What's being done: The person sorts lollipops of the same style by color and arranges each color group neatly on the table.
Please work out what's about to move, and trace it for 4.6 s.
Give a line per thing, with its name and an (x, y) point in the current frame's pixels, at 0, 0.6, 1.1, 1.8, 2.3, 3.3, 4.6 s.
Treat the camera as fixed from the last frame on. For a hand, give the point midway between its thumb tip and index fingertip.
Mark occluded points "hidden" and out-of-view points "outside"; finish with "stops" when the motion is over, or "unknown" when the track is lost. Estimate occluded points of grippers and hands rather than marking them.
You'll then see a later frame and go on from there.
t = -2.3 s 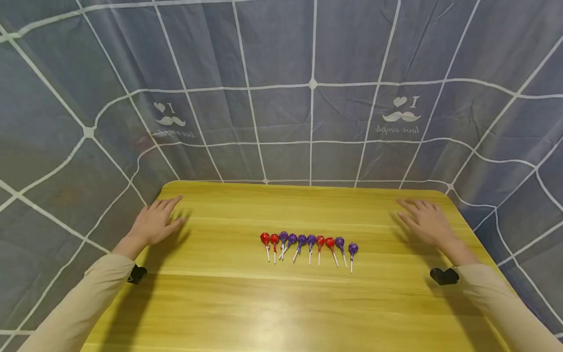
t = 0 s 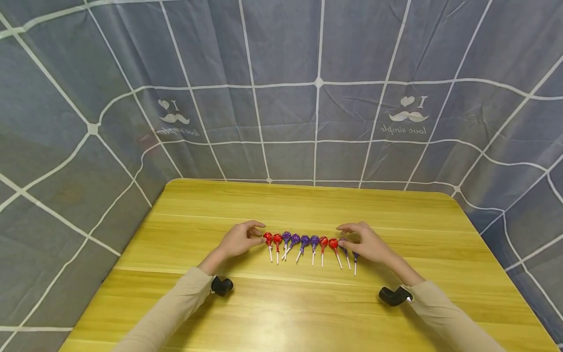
red lollipop: (268, 239) (268, 238) (268, 238) (268, 237) (268, 238) (264, 241) (244, 225)
red lollipop: (333, 244) (333, 244) (333, 244) (333, 244) (333, 244) (335, 245) (336, 229)
left hand: (262, 234) (265, 236) (267, 236) (267, 236) (267, 237) (262, 241) (243, 224)

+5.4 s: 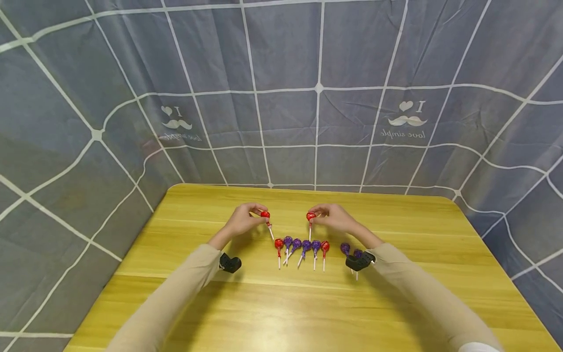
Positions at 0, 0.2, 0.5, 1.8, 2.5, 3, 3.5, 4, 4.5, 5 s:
red lollipop: (266, 216) (271, 211) (274, 205) (280, 193) (282, 195) stops
red lollipop: (311, 217) (305, 212) (300, 206) (292, 192) stops
left hand: (265, 216) (269, 212) (272, 205) (278, 192) (281, 194) (280, 193) (280, 194) (280, 194) (276, 195) (272, 198)
right hand: (307, 217) (301, 212) (296, 205) (290, 191) (288, 196) (287, 196) (287, 196) (288, 195) (292, 195) (300, 197)

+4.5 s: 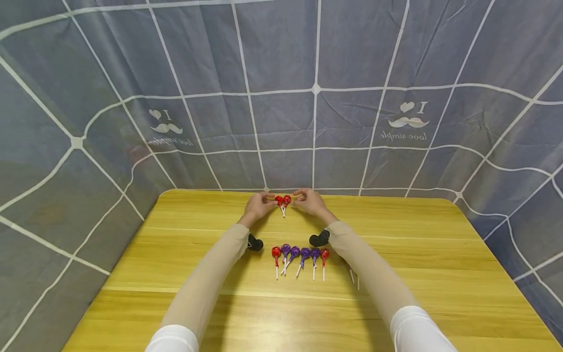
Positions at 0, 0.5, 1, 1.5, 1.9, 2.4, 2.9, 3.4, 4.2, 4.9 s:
left hand: (273, 199) (269, 202) (270, 217) (275, 231) (279, 239) (284, 245) stops
right hand: (289, 199) (297, 202) (300, 215) (306, 228) (310, 239) (312, 248) (312, 252) stops

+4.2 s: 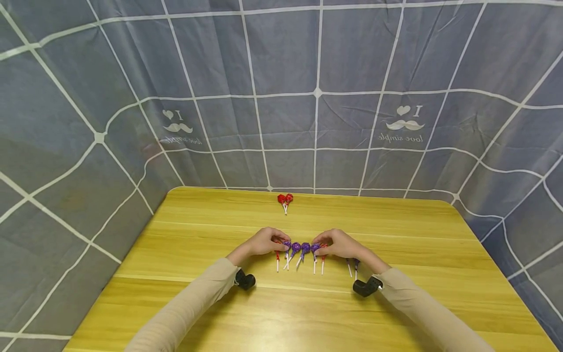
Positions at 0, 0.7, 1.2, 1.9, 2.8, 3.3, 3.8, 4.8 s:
purple lollipop: (287, 244) (287, 243) (285, 239) (279, 227) (279, 218) stops
purple lollipop: (315, 248) (316, 246) (317, 240) (307, 226) (295, 217) (293, 218) stops
left hand: (286, 245) (286, 244) (284, 237) (276, 226) (277, 216) stops
right hand: (311, 249) (311, 248) (312, 241) (302, 226) (291, 216) stops

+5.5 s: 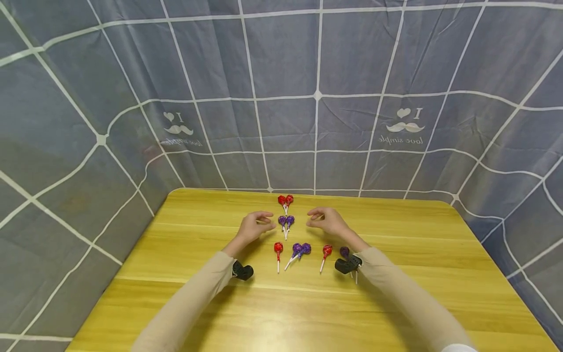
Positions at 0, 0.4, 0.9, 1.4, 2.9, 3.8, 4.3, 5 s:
red lollipop: (278, 248) (278, 248) (278, 248) (279, 249) (279, 248) (273, 238) (269, 222) (282, 203)
red lollipop: (327, 251) (327, 251) (327, 251) (327, 251) (327, 250) (332, 242) (332, 233) (324, 211)
left hand: (271, 221) (269, 230) (271, 241) (275, 246) (279, 248) (273, 239) (268, 221) (280, 203)
right hand: (305, 220) (315, 226) (325, 239) (326, 248) (323, 251) (327, 245) (327, 236) (320, 212)

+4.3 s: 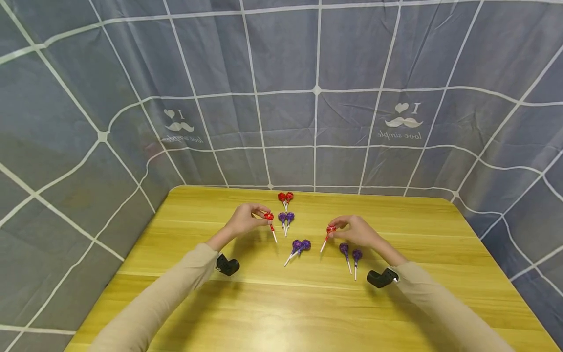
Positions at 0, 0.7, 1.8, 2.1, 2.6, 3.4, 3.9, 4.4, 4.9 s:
red lollipop: (268, 218) (281, 199) (297, 192) (301, 193) (304, 193) (305, 196) stops
red lollipop: (331, 230) (323, 207) (314, 193) (315, 191) (315, 194) (313, 196) stops
left hand: (268, 218) (279, 200) (296, 192) (300, 192) (303, 193) (305, 195) stops
right hand: (326, 232) (319, 208) (311, 193) (312, 190) (312, 193) (311, 196) stops

